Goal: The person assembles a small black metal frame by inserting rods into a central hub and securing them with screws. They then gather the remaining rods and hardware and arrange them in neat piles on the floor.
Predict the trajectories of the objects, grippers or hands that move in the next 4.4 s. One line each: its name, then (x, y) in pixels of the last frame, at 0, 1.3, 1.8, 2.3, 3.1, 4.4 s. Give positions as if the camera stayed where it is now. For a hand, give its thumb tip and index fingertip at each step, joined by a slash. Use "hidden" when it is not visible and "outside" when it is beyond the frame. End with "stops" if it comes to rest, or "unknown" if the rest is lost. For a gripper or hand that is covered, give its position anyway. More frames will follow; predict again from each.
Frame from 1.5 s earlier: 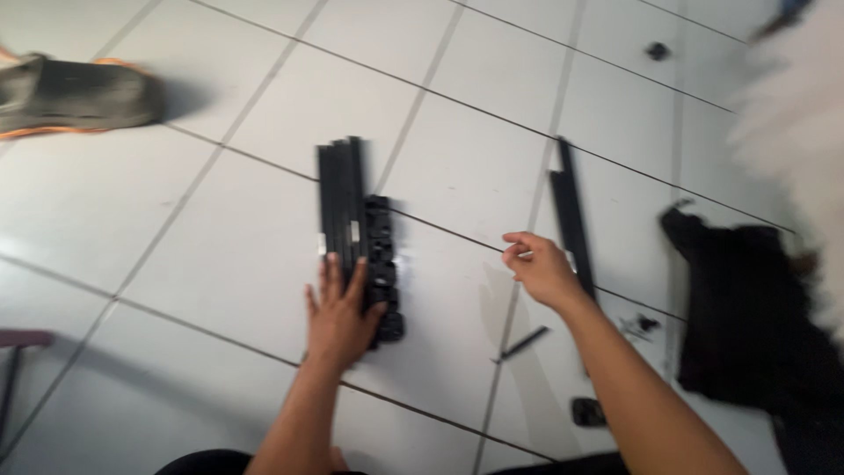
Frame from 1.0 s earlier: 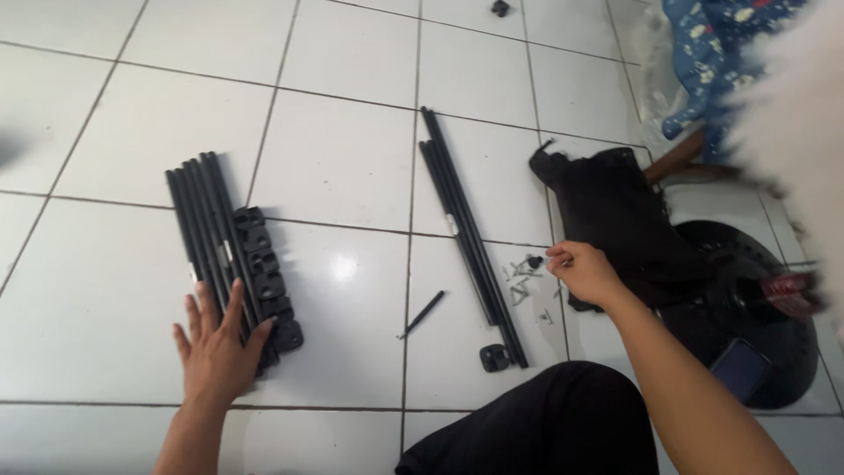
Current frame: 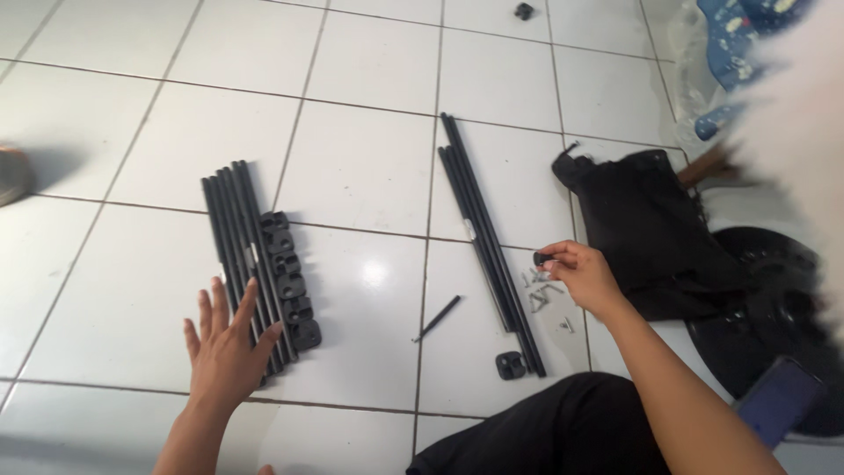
small black plastic cap: (541, 259) (255, 269) (276, 234) (262, 200) (242, 193) (242, 193)
long black metal rod: (491, 244) (491, 244) (491, 244) (491, 244) (504, 239) (589, 83)
left hand: (280, 325)/(251, 282) (283, 308)/(256, 274) (277, 297)/(250, 272) (267, 285)/(243, 268) (263, 285)/(239, 266) (351, 292)/(349, 283)
right hand: (546, 264)/(540, 256) (292, 261)/(279, 258) (304, 236)/(306, 224) (279, 204)/(284, 195) (534, 314)/(543, 309) (597, 109)/(599, 92)

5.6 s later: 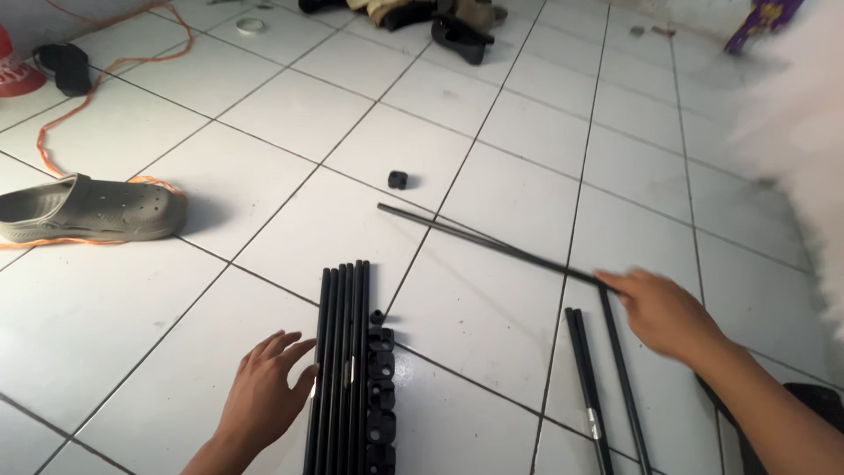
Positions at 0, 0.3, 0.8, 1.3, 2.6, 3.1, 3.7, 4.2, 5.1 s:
black plastic connector block: (397, 179) (389, 191) (425, 268) (420, 300) (375, 304) (378, 313) stops
black plastic connector block: outside outside outside outside outside outside outside outside (416, 309)
long black metal rod: (521, 255) (528, 258) (587, 334) (597, 376) (613, 398) (603, 402) (620, 401) stops
left hand: (314, 369)/(313, 340) (350, 352)/(344, 322) (378, 354)/(373, 325) (427, 337)/(428, 288) (344, 313)/(369, 286) outside/(352, 463) outside outside/(349, 429) outside/(328, 414)
right hand: (627, 296)/(598, 273) (609, 308)/(586, 279) (724, 408)/(690, 372) outside/(656, 470) outside outside outside outside (416, 324)/(418, 295)

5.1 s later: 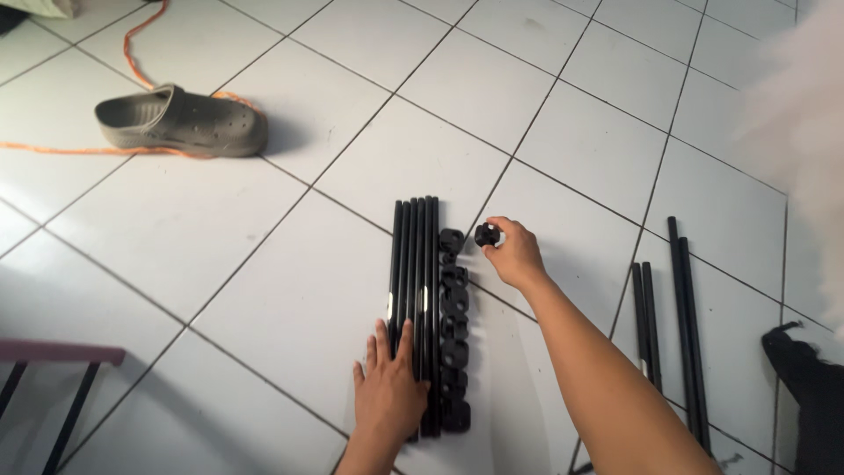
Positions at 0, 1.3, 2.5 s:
black plastic connector block: (487, 235) (453, 237) (453, 237)
left hand: (424, 387)/(403, 320) (417, 388)/(413, 318) (433, 406)/(405, 337)
right hand: (485, 249)/(489, 222) (526, 297)/(513, 262) outside

